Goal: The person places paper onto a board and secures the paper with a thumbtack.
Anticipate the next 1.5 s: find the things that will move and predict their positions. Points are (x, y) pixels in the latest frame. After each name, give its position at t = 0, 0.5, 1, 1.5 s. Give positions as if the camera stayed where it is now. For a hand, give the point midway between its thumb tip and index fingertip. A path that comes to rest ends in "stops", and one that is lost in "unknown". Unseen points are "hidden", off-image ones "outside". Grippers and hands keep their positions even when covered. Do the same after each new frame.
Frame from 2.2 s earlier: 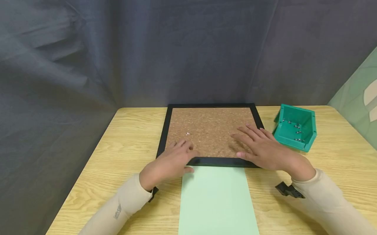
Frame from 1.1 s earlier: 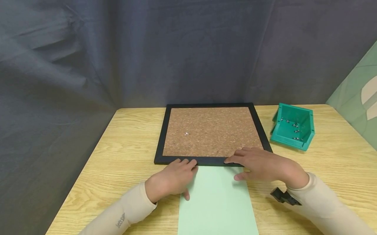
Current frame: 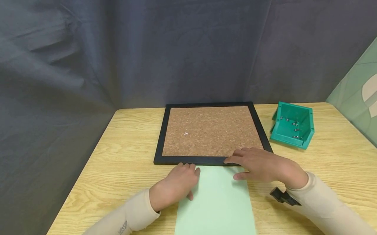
light green paper sheet: (216, 204) (212, 198) (210, 192) (211, 181)
left hand: (199, 185) (203, 175) (202, 163) (198, 154)
right hand: (233, 171) (235, 173) (241, 173) (234, 162)

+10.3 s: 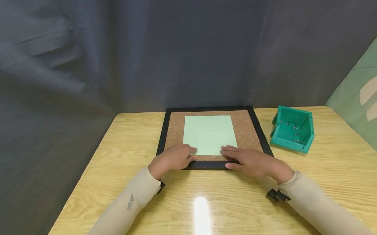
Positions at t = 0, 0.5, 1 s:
left hand: (199, 158) (200, 148) (202, 137)

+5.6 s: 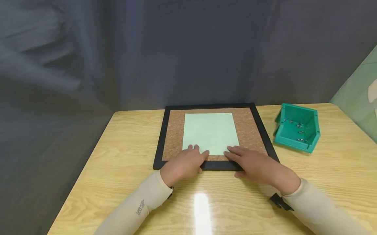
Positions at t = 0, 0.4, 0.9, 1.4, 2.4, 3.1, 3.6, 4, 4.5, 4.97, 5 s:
light green paper sheet: (210, 133) (210, 133) (210, 133) (210, 133) (210, 142) (210, 144) (210, 147) stops
black-framed cork board: (214, 135) (213, 136) (214, 135) (214, 135) (213, 144) (213, 146) (213, 150) stops
left hand: (210, 162) (206, 165) (203, 167) (201, 163) (199, 176) (199, 181) (198, 185) (204, 164) (201, 154) (196, 157) (195, 157)
right hand: (233, 166) (233, 166) (235, 168) (236, 168) (237, 180) (237, 185) (239, 188) stops

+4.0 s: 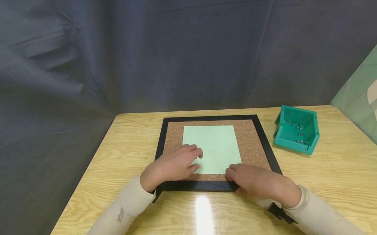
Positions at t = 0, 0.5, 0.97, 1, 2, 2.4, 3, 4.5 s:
left hand: (204, 165) (201, 155) (196, 159) stops
right hand: (238, 189) (238, 189) (239, 189) (239, 189) (239, 189) (238, 189) (238, 190) (252, 137)

